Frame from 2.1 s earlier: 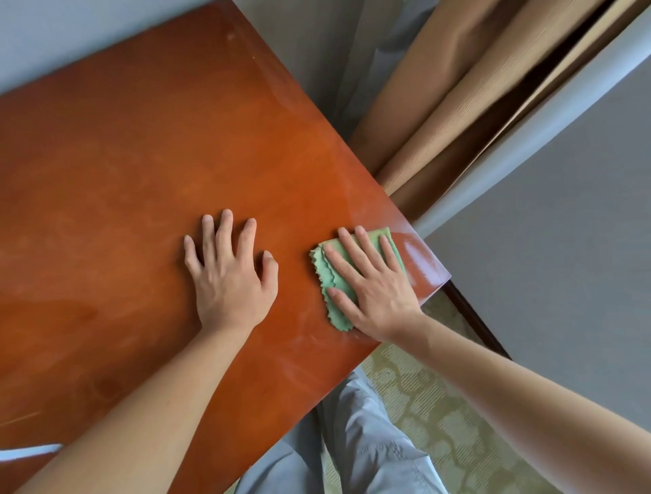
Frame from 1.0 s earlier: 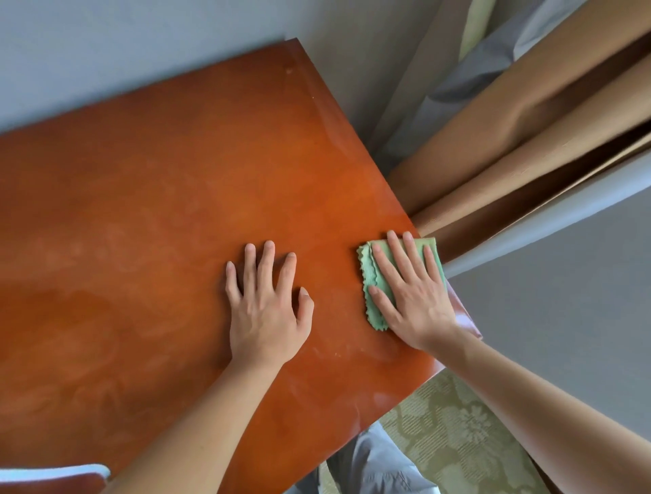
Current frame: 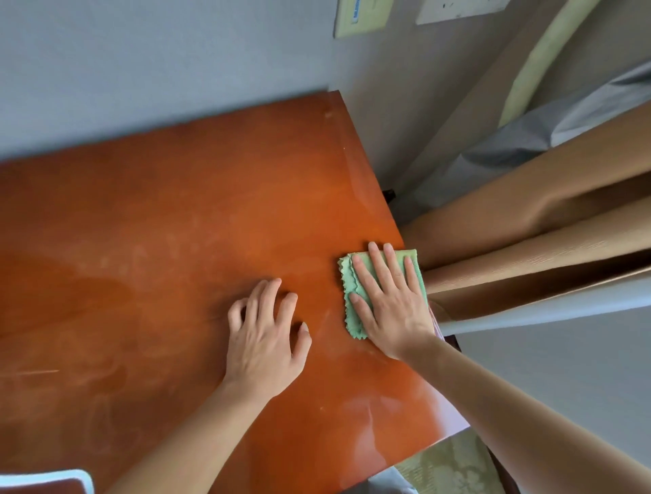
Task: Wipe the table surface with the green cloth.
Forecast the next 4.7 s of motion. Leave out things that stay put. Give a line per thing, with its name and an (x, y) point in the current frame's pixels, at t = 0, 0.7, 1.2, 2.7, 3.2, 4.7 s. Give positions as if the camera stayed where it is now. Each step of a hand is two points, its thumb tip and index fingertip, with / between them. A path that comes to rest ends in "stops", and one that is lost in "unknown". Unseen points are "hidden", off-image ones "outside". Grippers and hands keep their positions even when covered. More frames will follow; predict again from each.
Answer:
green cloth: (382, 292) (379, 256) (357, 201) (340, 160) (324, 119) (374, 369)
left hand: (299, 323)/(285, 298) (317, 257)/(307, 229) (316, 258)/(308, 229) (316, 259)/(308, 230) (315, 259)/(308, 230) (326, 375)/(309, 333)
right hand: (354, 291)/(358, 254) (350, 256)/(354, 219) (329, 200)/(333, 167) (314, 161)/(316, 129) (301, 120)/(302, 90) (343, 386)/(340, 337)

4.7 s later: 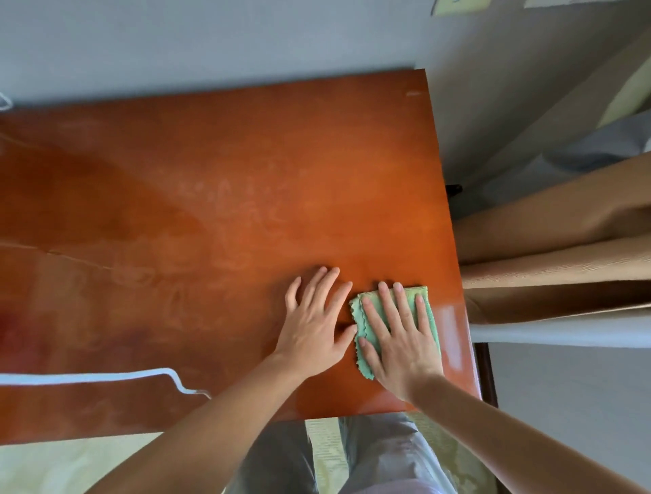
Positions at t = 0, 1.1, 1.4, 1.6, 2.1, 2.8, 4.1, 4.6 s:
green cloth: (395, 330) (343, 225) (341, 204) (335, 255) (352, 159) (313, 202) (285, 145) (264, 186)
left hand: (351, 322)/(344, 285) (277, 250)/(278, 224) (278, 247)/(277, 222) (279, 246)/(277, 223) (280, 248)/(277, 224) (280, 250)/(276, 226) (220, 235)/(213, 212) (222, 236)/(214, 210)
right hand: (364, 336)/(371, 295) (314, 223)/(327, 189) (311, 200)/(326, 168) (305, 253)/(319, 219) (325, 155)/(339, 125) (284, 201)/(295, 169) (255, 143)/(266, 113) (234, 189)/(243, 155)

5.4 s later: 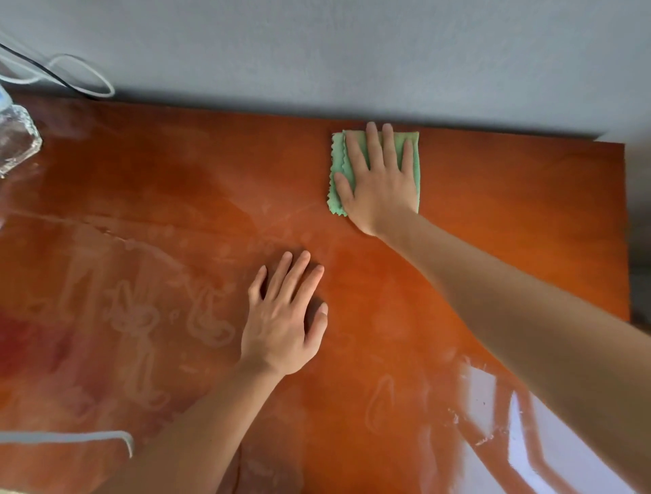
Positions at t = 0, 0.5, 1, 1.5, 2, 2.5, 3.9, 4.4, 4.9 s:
green cloth: (373, 173) (357, 266) (343, 184) (301, 267) (320, 170) (279, 282) (313, 440) (358, 385) (404, 478)
left hand: (321, 302)/(315, 265) (319, 304)/(310, 264) (243, 280)/(243, 245) (240, 282)/(240, 247) (242, 283)/(241, 249) (236, 289)/(240, 250) (283, 409)/(305, 373) (335, 347)/(353, 311) (363, 437)/(385, 416)
right hand: (340, 170)/(356, 134) (320, 269)/(333, 227) (307, 175)/(329, 140) (264, 259)/(290, 219) (283, 161)/(307, 126) (247, 278)/(265, 238) (277, 433)/(301, 384) (324, 372)/(350, 329) (364, 462)/(389, 412)

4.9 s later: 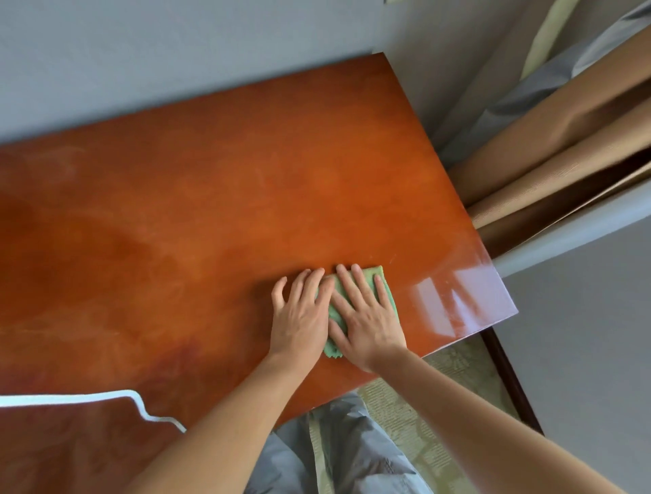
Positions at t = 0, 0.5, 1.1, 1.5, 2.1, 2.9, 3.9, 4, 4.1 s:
green cloth: (357, 311) (363, 290) (234, 374) (70, 448) (124, 339) (128, 313) (79, 199) (74, 171) (67, 159)
left hand: (319, 305)/(325, 280) (285, 318)/(285, 299) (132, 395)/(134, 374) outside (67, 380)/(71, 349) (47, 313)/(45, 285) outside/(2, 252) outside outside
right hand: (326, 316)/(329, 279) (334, 290)/(340, 254) (201, 381)/(212, 334) (26, 472)/(41, 413) (85, 353)/(98, 306) (94, 323)/(104, 280) (36, 206)/(49, 171) (34, 177)/(46, 144) (28, 167)/(39, 133)

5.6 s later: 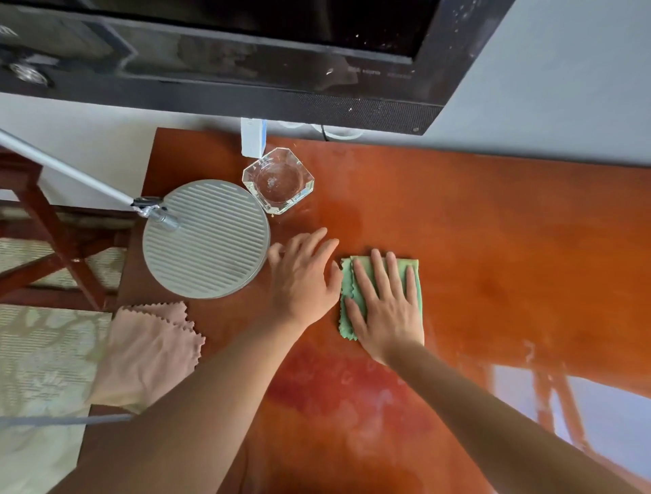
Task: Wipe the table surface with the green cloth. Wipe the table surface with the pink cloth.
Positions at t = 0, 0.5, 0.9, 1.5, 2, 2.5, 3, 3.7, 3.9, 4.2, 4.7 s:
green cloth: (380, 298) (416, 260) (421, 384) (551, 378) (464, 401) (309, 359) (255, 466) (240, 470) (190, 474) (130, 476) (129, 465)
left hand: (331, 262)/(329, 243) (326, 303)/(325, 279) (388, 357)/(389, 333) (402, 385)/(406, 359) (340, 396)/(344, 370) (202, 424)/(214, 396) (210, 450)/(223, 420) (259, 474)/(269, 421) (209, 477)/(221, 425) (148, 482)/(161, 433) (143, 464)/(153, 438)
right hand: (349, 299)/(359, 261) (387, 255)/(400, 221) (387, 386)/(395, 340) (519, 367)/(533, 328) (431, 391)/(449, 350) (272, 357)/(293, 312) (214, 468)/(237, 411) (278, 478)/(273, 462) (229, 483)/(223, 460) (171, 492)/(170, 471) (167, 465)/(168, 457)

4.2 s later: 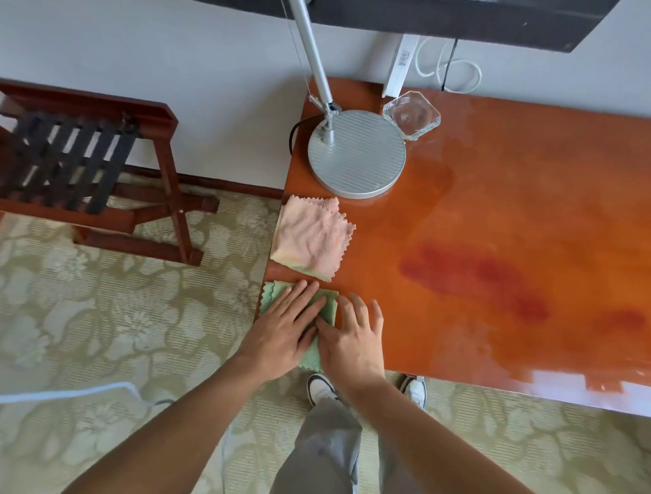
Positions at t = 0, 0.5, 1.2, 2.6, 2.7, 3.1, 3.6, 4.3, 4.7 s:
pink cloth: (311, 236) (311, 236) (374, 252) (382, 255) (383, 266) (414, 323) (447, 282) (435, 319) (437, 237)
left hand: (314, 325)/(319, 295) (309, 313)/(313, 298) (311, 314)/(315, 299) (325, 293)/(321, 272) (325, 294)/(320, 272) (336, 293)/(347, 262) (369, 276)/(369, 249) (369, 278)/(367, 254) (368, 279)/(367, 255)
right hand: (328, 340)/(325, 326) (331, 313)/(330, 309) (359, 266)/(354, 239) (352, 259)/(364, 228) (351, 272)/(363, 241) (381, 328)/(394, 297) (413, 284)/(427, 253) (403, 321)/(415, 291) (406, 239)/(417, 212)

